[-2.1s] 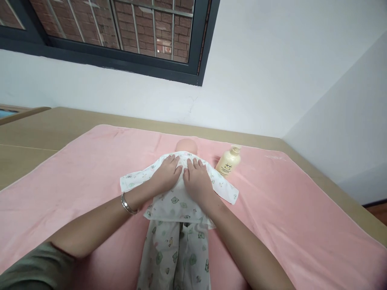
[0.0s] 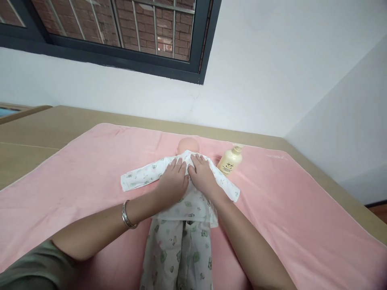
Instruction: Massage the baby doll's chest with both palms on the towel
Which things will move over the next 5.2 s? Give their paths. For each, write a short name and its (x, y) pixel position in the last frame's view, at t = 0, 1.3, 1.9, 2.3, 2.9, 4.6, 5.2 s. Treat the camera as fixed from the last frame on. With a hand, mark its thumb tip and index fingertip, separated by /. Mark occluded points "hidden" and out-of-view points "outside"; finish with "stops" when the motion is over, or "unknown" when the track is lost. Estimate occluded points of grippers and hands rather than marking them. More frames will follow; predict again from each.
left hand: (185, 174)/(186, 163) (183, 170)/(182, 159) (182, 165)/(179, 157) (182, 166)/(179, 157) (183, 162)/(181, 159) unknown

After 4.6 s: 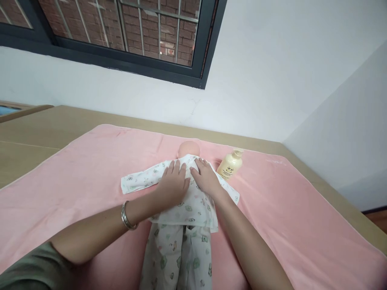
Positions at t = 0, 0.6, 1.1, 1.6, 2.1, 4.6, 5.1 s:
right hand: (192, 167)/(193, 160) (191, 170)/(194, 157) (188, 170)/(187, 161) (195, 174)/(192, 164) (236, 158)/(233, 144) unknown

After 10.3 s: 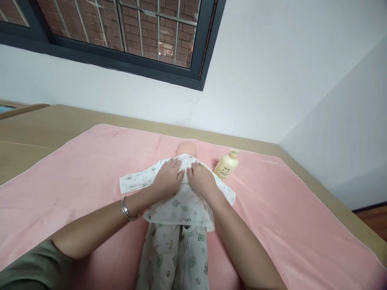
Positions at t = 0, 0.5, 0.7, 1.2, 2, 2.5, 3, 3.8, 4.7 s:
left hand: (182, 170)/(182, 163) (181, 164)/(181, 163) (182, 168)/(181, 162) (182, 165)/(181, 166) (181, 166)/(180, 161) (183, 175)/(180, 164) (181, 169)/(180, 163) (182, 170)/(181, 163) (184, 180)/(183, 168)
right hand: (190, 166)/(190, 169) (188, 170)/(188, 171) (189, 167)/(189, 168) (188, 171)/(191, 173) (188, 169)/(192, 170) (191, 169)/(191, 175) (192, 177)/(190, 182) (190, 172)/(189, 175) (189, 170)/(191, 165)

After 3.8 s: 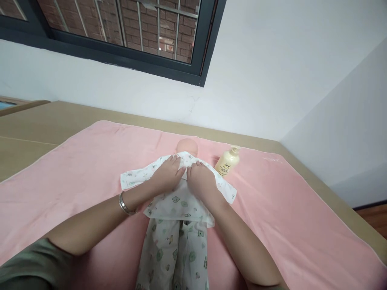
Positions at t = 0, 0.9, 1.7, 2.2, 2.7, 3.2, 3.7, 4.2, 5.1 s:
left hand: (183, 166)/(182, 159) (184, 176)/(184, 165) (183, 175)/(184, 164) (180, 163)/(179, 157) (184, 176)/(183, 164) (182, 172)/(181, 159) (181, 172)/(180, 160) (182, 173)/(180, 160) (180, 167)/(180, 158)
right hand: (190, 169)/(190, 172) (189, 166)/(191, 162) (189, 163)/(194, 159) (185, 169)/(189, 166) (187, 164)/(193, 158) stops

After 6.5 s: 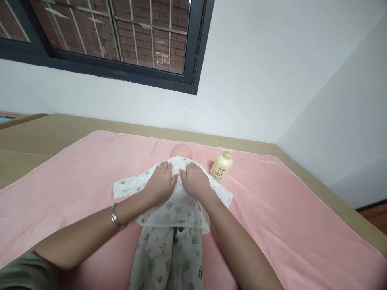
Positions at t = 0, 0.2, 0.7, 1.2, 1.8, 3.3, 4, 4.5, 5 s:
right hand: (181, 169)/(186, 167) (182, 169)/(188, 163) (181, 169)/(185, 163) (177, 179)/(180, 166) (179, 171)/(183, 161) (176, 171)/(182, 163) (177, 171)/(182, 163) (181, 167)/(184, 162) (182, 169)/(185, 164)

